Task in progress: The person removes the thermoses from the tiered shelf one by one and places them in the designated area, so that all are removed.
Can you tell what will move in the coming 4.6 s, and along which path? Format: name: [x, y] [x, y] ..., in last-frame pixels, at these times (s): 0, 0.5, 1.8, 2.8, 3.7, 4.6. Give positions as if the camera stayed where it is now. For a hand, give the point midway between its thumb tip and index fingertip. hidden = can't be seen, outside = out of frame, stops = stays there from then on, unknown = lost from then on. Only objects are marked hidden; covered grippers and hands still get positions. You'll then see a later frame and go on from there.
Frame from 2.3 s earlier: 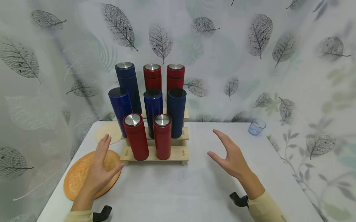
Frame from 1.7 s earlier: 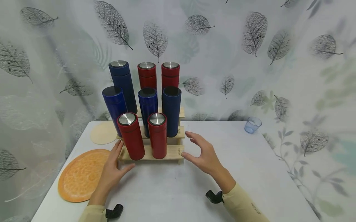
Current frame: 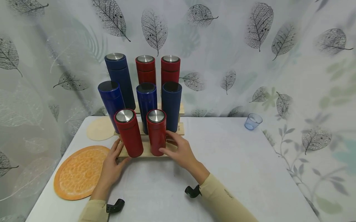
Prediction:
glossy red thermos: [157, 133] [157, 133] [157, 134] [174, 133] [188, 128] [199, 119]
right hand: [162, 141] [161, 140] [161, 139] [176, 139] [190, 135] [201, 125]

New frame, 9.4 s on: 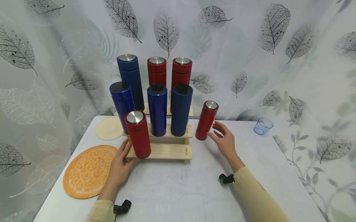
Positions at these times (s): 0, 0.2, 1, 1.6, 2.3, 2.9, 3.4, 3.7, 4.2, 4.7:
right hand: [213, 127] [214, 128] [207, 131] [196, 136] [186, 138] [176, 139] [166, 140] [161, 140] [156, 140] [152, 138]

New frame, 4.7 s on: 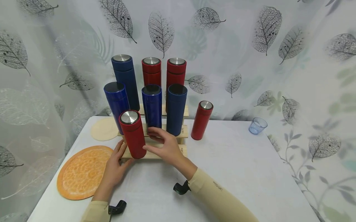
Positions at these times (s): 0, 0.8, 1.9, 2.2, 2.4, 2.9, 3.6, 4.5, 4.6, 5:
matte red thermos: [133, 134] [133, 134] [133, 134] [133, 134] [133, 135] [133, 135] [137, 138] [155, 137] [156, 136] [163, 135]
right hand: [147, 138] [144, 137] [143, 137] [140, 135] [138, 137] [138, 137] [142, 140] [158, 140] [159, 139] [166, 138]

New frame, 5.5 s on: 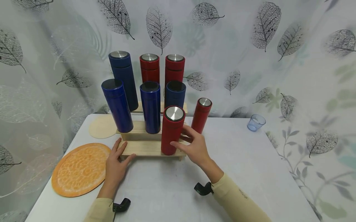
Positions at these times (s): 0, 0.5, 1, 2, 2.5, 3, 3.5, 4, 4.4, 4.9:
matte red thermos: [172, 131] [183, 129] [194, 126] [211, 121] [218, 119] [221, 117] [221, 116] [219, 116] [219, 117] [217, 119]
right hand: [175, 134] [185, 132] [197, 128] [213, 124] [221, 121] [224, 118] [225, 117] [223, 117] [222, 118] [221, 119]

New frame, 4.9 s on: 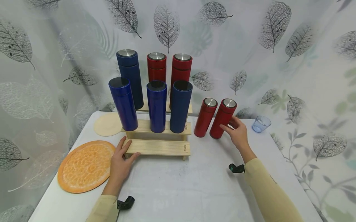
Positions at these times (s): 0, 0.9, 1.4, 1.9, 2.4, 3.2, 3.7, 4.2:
right hand: [226, 119] [227, 120] [227, 120] [227, 120] [230, 124] [233, 128] [227, 127] [225, 126]

